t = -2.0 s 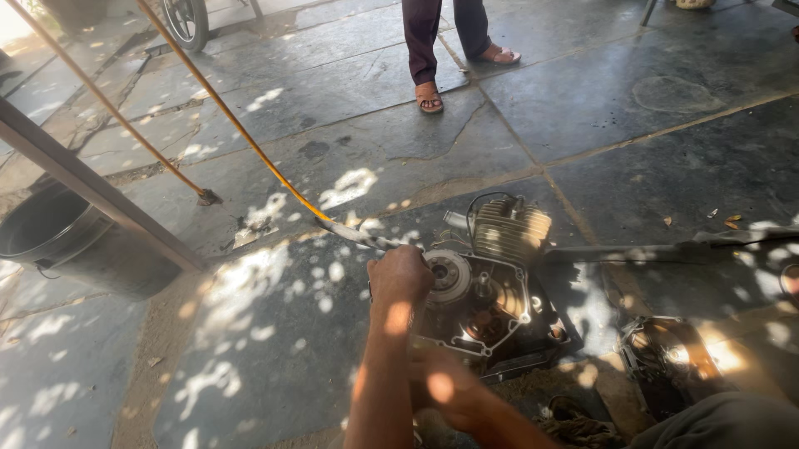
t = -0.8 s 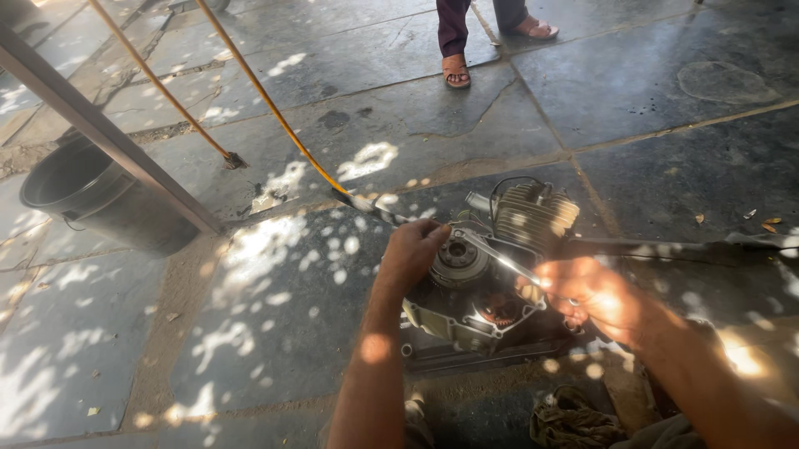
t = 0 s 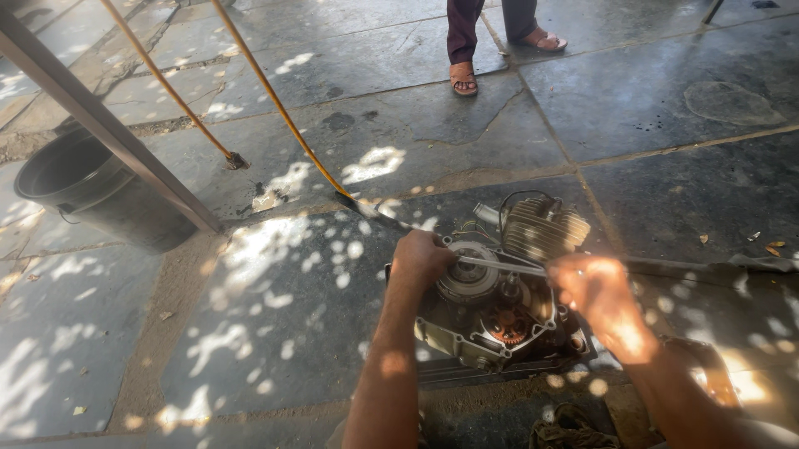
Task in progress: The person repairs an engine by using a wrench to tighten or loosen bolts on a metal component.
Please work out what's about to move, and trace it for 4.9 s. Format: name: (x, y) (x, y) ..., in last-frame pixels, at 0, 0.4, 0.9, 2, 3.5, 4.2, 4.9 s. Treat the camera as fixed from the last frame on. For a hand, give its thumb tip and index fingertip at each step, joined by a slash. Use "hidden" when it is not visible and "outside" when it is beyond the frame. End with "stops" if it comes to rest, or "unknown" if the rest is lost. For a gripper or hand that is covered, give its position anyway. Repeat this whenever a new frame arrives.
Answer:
long silver wrench: (503, 266) (440, 299) (513, 293) hidden (451, 285) (512, 251) (486, 288)
left hand: (452, 257)/(445, 256) (452, 259)/(447, 255) (456, 258)/(452, 257) (440, 266)/(434, 263) (462, 232)/(456, 241) (460, 242)/(454, 242) (461, 227)/(457, 232)
right hand: (558, 272)/(550, 270) (409, 332)/(406, 347) (525, 304)/(521, 307) (555, 324)/(545, 326) (436, 310)/(429, 318) (541, 252)/(538, 252) (501, 313)/(488, 307)

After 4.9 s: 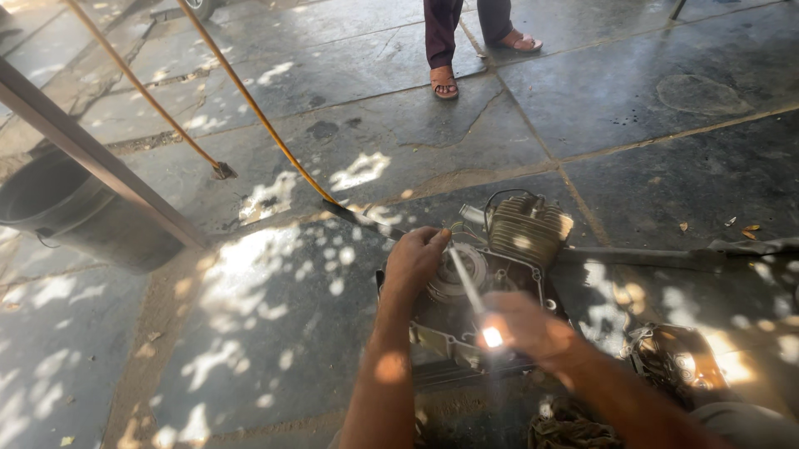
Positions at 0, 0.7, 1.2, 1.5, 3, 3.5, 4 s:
long silver wrench: (471, 292) (510, 253) (449, 301) (514, 293) (506, 279) (474, 308) (471, 298)
left hand: (444, 233)/(440, 237) (447, 263)/(462, 255) (445, 264)/(467, 255) (434, 263)/(462, 260) (448, 276)/(428, 233) (450, 273)/(430, 231) (459, 265)/(440, 228)
right hand: (486, 317)/(473, 311) (541, 247)/(541, 251) (438, 308)/(431, 316) (534, 289)/(515, 296) (510, 282)/(509, 292) (558, 308)/(534, 314) (478, 308)/(462, 322)

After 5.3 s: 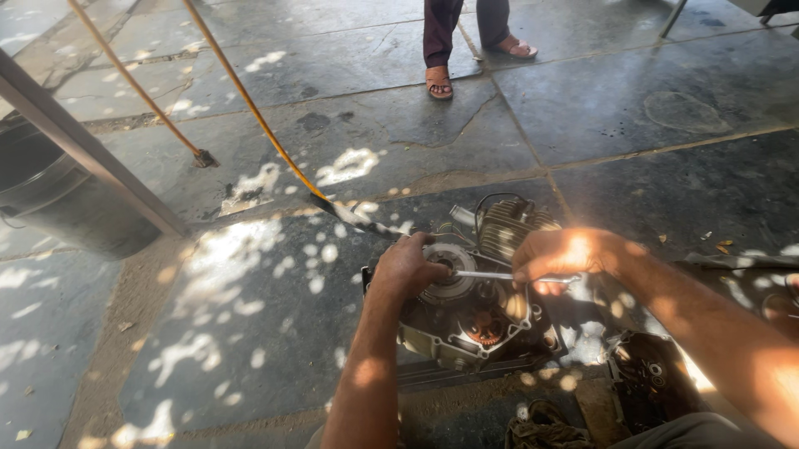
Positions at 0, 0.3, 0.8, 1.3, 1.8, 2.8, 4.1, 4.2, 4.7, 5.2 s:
long silver wrench: (507, 277) (482, 314) (463, 316) (484, 331) (504, 312) (436, 313) (473, 288) (506, 275) (529, 260) (502, 260)
left hand: (451, 275)/(429, 241) (454, 272)/(432, 240) (445, 278)/(430, 244) (457, 282)/(435, 245) (459, 262)/(436, 237) (461, 281)/(439, 244) (469, 249)/(451, 241) (469, 253)/(457, 251) (463, 254)/(456, 253) (448, 263)/(439, 257)
right hand: (519, 280)/(523, 290) (518, 368)/(497, 348) (549, 346)/(527, 328) (484, 354)/(476, 359) (521, 326)/(496, 328) (414, 336)/(411, 354) (475, 309)/(465, 311) (496, 297)/(489, 297) (522, 285)/(517, 280) (548, 264)/(532, 264)

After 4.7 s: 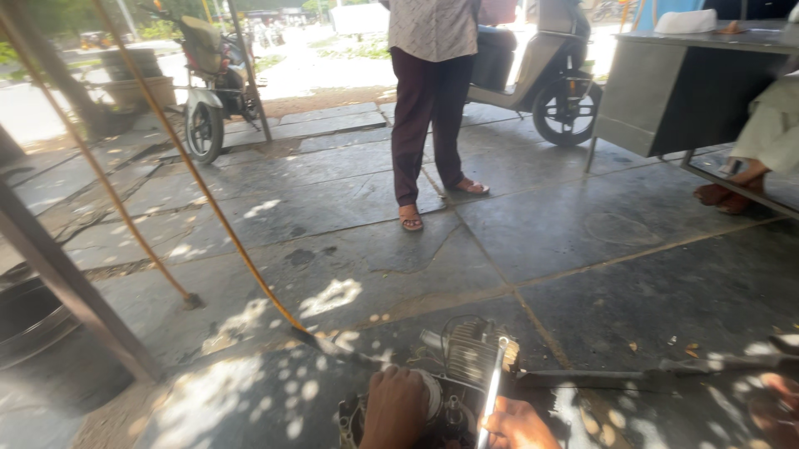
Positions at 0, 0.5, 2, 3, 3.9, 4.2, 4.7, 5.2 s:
long silver wrench: (492, 393) (461, 395) (455, 440) (474, 399) outside outside (486, 426) (477, 410)
left hand: (422, 392)/(416, 391) (410, 402)/(402, 396) (424, 404)/(390, 381) (426, 403)/(387, 374) (424, 412)/(390, 385) (417, 413)/(389, 379) (415, 414)/(392, 378) (414, 423)/(393, 379)
right hand: (488, 421)/(484, 415) (505, 396)/(491, 398) (502, 437)/(466, 439) (484, 396)/(493, 405) outside outside (501, 420)/(492, 424) (494, 403)/(497, 411)

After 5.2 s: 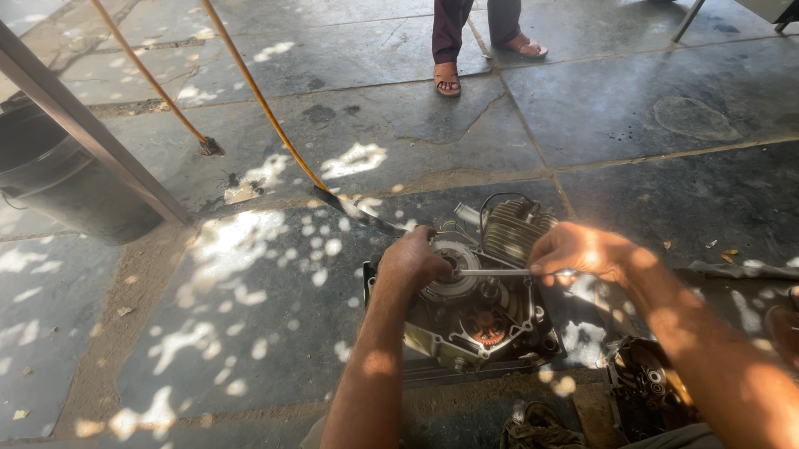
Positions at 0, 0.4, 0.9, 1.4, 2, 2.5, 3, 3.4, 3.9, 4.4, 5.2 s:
long silver wrench: (512, 272) (427, 314) (491, 292) (494, 268) (432, 282) (501, 269) (430, 280) (466, 296) (489, 269) (433, 314) (488, 279)
left hand: (450, 276)/(430, 235) (454, 275)/(431, 242) (443, 265)/(423, 234) (438, 270)/(422, 234) (440, 257)/(432, 231) (440, 249)/(438, 241) (440, 256)/(435, 247) (434, 256)/(433, 251) (435, 272)/(426, 265) (437, 267)/(430, 264) (436, 255)/(431, 250)
right hand: (532, 267)/(533, 275) (407, 339)/(401, 354) (505, 303)/(493, 318) (520, 259)/(523, 271) (487, 287)/(476, 286) (526, 270)/(507, 271) (487, 279)/(470, 281) (512, 277)/(491, 284) (521, 268)/(521, 267) (434, 333)/(416, 333) (518, 304)/(497, 300)

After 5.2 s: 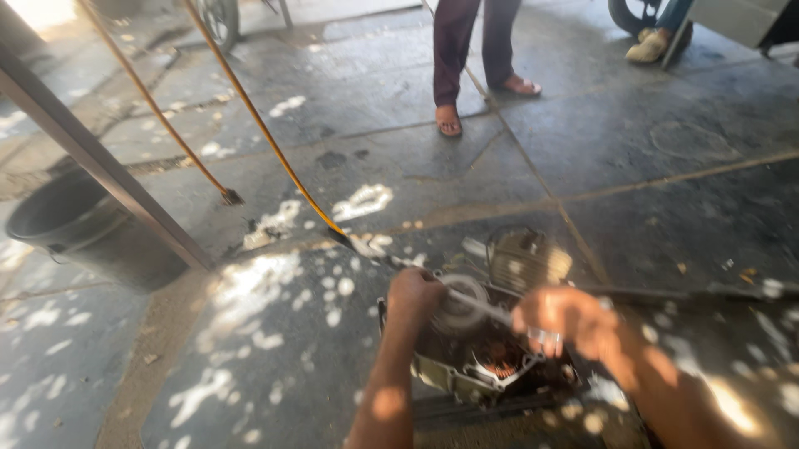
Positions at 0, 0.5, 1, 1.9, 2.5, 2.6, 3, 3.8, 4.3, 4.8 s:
long silver wrench: (492, 311) (448, 330) (488, 299) (500, 289) (476, 325) (497, 309) (499, 277) (469, 316) (476, 333) (483, 325)
right hand: (521, 334)/(503, 330) (445, 351)/(438, 343) (539, 296)/(530, 295) (539, 288)/(534, 286) (505, 352)/(494, 354) (525, 320)/(516, 321) (540, 261)/(533, 259) (540, 300)/(525, 306) (518, 353)/(499, 337) (509, 354)/(493, 351)

